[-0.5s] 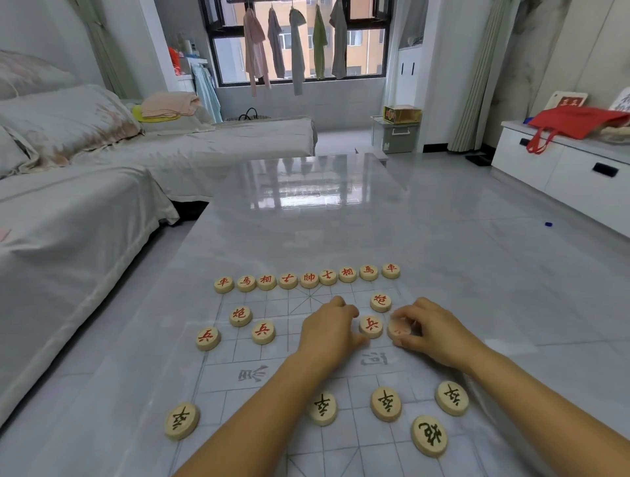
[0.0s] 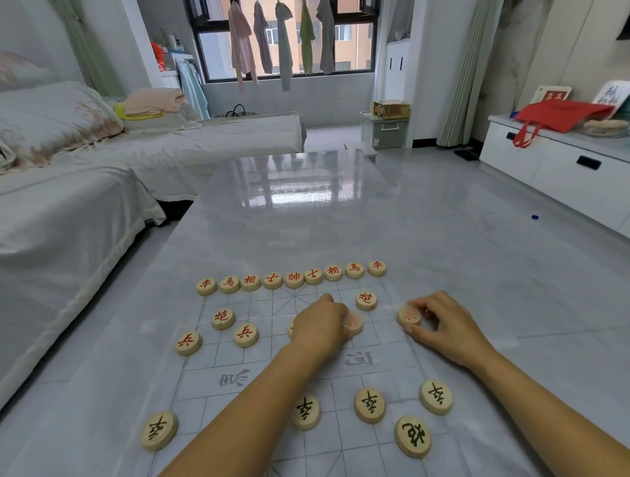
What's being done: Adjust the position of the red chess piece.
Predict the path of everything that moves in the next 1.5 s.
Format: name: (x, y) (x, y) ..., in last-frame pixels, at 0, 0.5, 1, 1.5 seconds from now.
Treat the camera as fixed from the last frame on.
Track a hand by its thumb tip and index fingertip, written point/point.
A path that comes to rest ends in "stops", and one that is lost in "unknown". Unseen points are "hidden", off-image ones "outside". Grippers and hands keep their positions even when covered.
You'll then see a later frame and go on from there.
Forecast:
left hand: (352, 324)/(344, 305) (271, 314)/(268, 300) (306, 328)/(296, 310) (285, 318)/(275, 291)

